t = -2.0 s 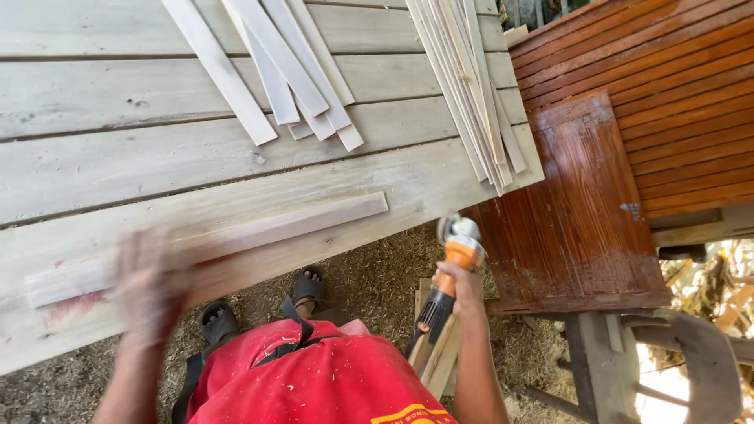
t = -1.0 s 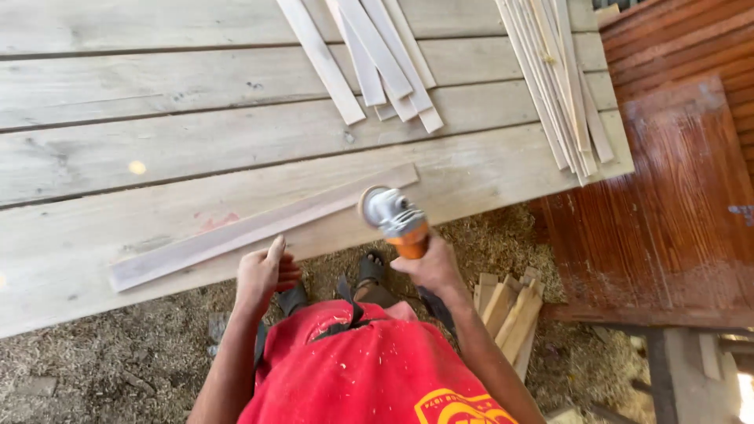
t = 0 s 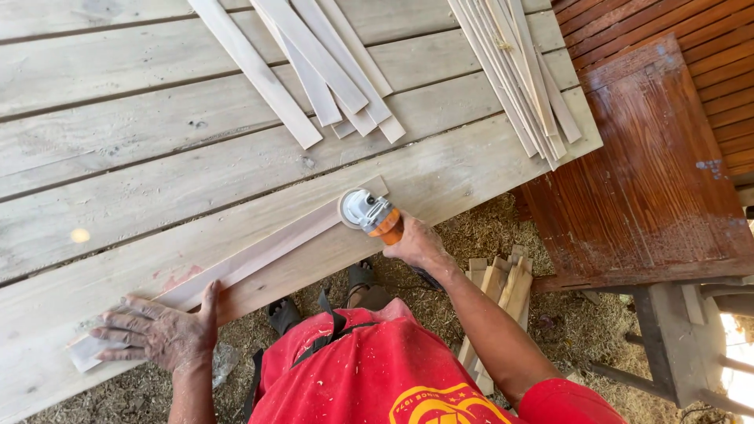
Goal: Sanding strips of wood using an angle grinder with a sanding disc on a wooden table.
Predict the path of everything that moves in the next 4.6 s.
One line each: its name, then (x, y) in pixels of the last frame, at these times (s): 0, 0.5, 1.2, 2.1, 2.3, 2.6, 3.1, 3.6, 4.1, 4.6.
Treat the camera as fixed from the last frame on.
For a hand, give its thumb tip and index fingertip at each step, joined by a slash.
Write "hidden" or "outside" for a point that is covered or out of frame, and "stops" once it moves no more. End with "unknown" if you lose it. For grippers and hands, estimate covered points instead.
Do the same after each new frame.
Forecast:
orange and black angle grinder: (388, 226) (417, 210) (314, 268) (301, 286) (328, 277) (364, 266) (407, 247) (448, 224) (451, 219) (398, 246)
long thin pale wood strip: (236, 267) (243, 264) (235, 273) (267, 264) (275, 262) (278, 258) (277, 257) (283, 256) (276, 249) (260, 258)
left hand: (211, 287)/(119, 300) (208, 289)/(117, 305) (193, 300)/(127, 300) (201, 285)/(149, 279) (203, 287)/(152, 281) (206, 285)/(154, 281) (205, 286)/(151, 285) (203, 288)/(146, 288) (195, 280)/(150, 270) (206, 281)/(157, 263)
right hand: (386, 251)/(392, 215) (412, 234)/(424, 211) (333, 293)/(335, 252) (323, 314)/(320, 274) (340, 308)/(340, 270) (369, 295)/(377, 259) (410, 272)/(415, 241) (442, 248)/(454, 223) (439, 239)/(453, 221) (390, 268)/(401, 241)

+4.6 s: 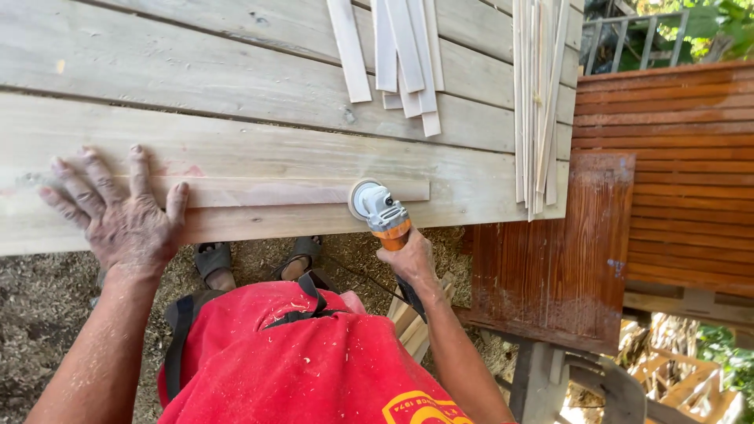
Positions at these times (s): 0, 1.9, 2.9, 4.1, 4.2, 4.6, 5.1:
orange and black angle grinder: (394, 233) (417, 220) (447, 229) (357, 238) (362, 238) (374, 238) (397, 238)
long thin pale wood strip: (251, 191) (244, 189) (250, 193) (197, 213) (201, 210) (205, 207) (217, 202)
left hand: (179, 191)/(129, 146) (161, 184)/(113, 151) (159, 190)/(109, 154) (118, 205)/(79, 159) (121, 203)/(82, 158) (122, 199)/(83, 157) (137, 195)/(91, 154)
right hand: (380, 252)/(396, 230) (409, 241)/(419, 216) (433, 244)/(448, 234) (344, 264)/(358, 231) (350, 263)/(364, 231) (366, 263)/(377, 237) (386, 260)/(400, 236)

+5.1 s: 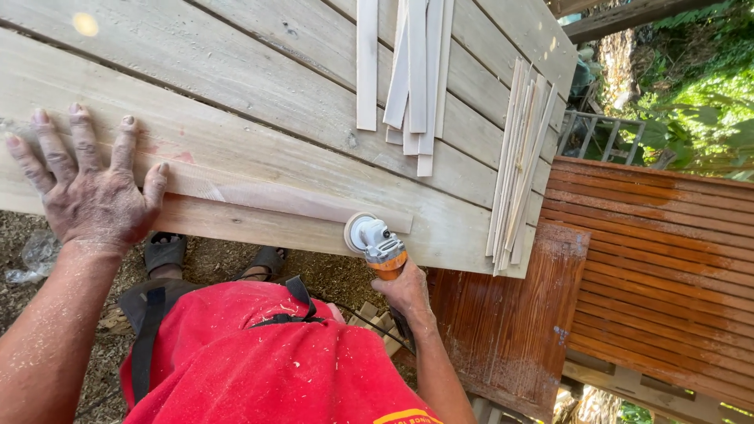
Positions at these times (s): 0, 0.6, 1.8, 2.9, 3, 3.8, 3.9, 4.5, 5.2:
orange and black angle grinder: (389, 263) (440, 275) (269, 211) (426, 251) (422, 253) (281, 210) (293, 210) (402, 226) (464, 295)
long thin pale wood strip: (236, 191) (245, 187) (285, 192) (290, 189) (301, 192) (336, 193) (335, 193) (329, 194) (313, 190)
left hand: (163, 166)/(128, 117) (164, 168)/(129, 119) (148, 165)/(161, 137) (173, 181)/(150, 155) (181, 182)/(160, 159) (203, 186)/(197, 168) (200, 185)/(193, 167) (185, 191)/(174, 171) (299, 200)/(299, 168)
right hand: (375, 282)/(391, 261) (422, 280)/(439, 277) (271, 243)/(282, 198) (407, 264)/(424, 260) (404, 262)/(421, 256) (293, 243)/(301, 204) (300, 248)/(312, 207) (396, 252)/(411, 227) (471, 291)/(460, 283)

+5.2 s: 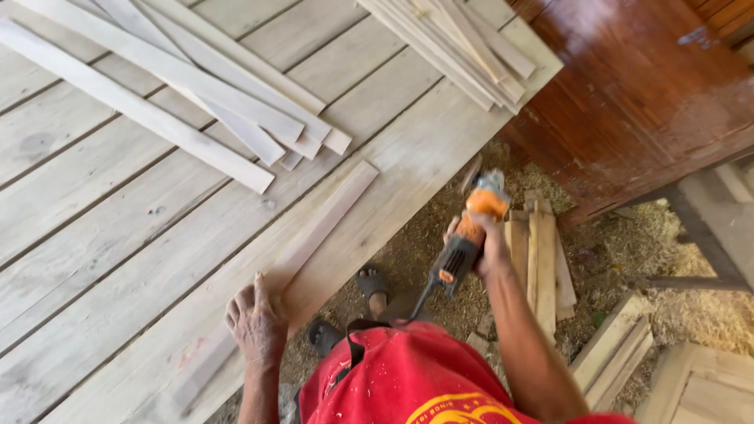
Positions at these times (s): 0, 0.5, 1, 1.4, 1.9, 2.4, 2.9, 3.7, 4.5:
orange and black angle grinder: (474, 224) (440, 267) (331, 279) (306, 289) (353, 269) (382, 255) (416, 255) (381, 257) (471, 241)
long thin pale wood strip: (278, 278) (94, 371) (228, 315) (219, 311) (206, 315) (223, 307) (232, 305) (237, 298) (240, 256)
left hand: (274, 295)/(252, 278) (189, 347)/(191, 347) (176, 335)/(155, 328) (180, 316)/(123, 320) (187, 314)/(122, 317) (204, 319)/(128, 320) (191, 317)/(124, 324) (158, 329)/(128, 325) (201, 338)/(185, 348)
right hand: (472, 219)/(465, 215) (430, 265)/(431, 257) (348, 310)/(347, 272) (323, 317)/(319, 275) (359, 294)/(361, 257) (390, 280)/(393, 246) (417, 282)/(425, 250) (386, 284)/(390, 249) (456, 261)/(463, 246)

